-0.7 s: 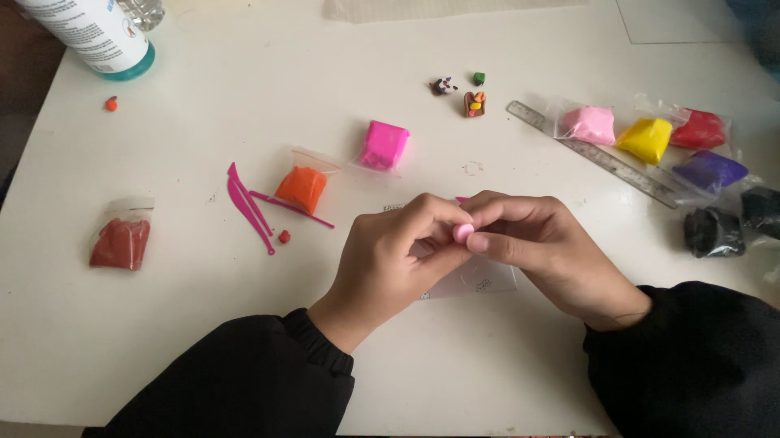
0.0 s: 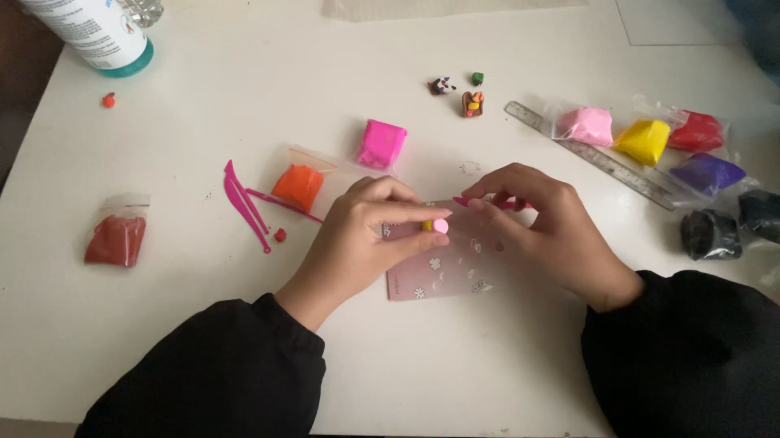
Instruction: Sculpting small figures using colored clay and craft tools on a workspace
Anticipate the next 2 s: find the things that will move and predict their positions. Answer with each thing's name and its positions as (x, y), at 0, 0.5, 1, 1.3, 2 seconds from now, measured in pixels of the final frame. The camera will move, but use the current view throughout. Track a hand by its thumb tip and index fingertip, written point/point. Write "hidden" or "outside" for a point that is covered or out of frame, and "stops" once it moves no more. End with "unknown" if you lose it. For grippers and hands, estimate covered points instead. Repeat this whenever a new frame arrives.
left hand: (443, 238)/(450, 210) (436, 231)/(449, 208) (435, 231)/(446, 209) (435, 235)/(444, 209) (429, 229)/(434, 217)
right hand: (475, 201)/(463, 202) (456, 230)/(445, 213) (456, 228)/(440, 213) (455, 229)/(441, 216) (444, 234)/(432, 219)

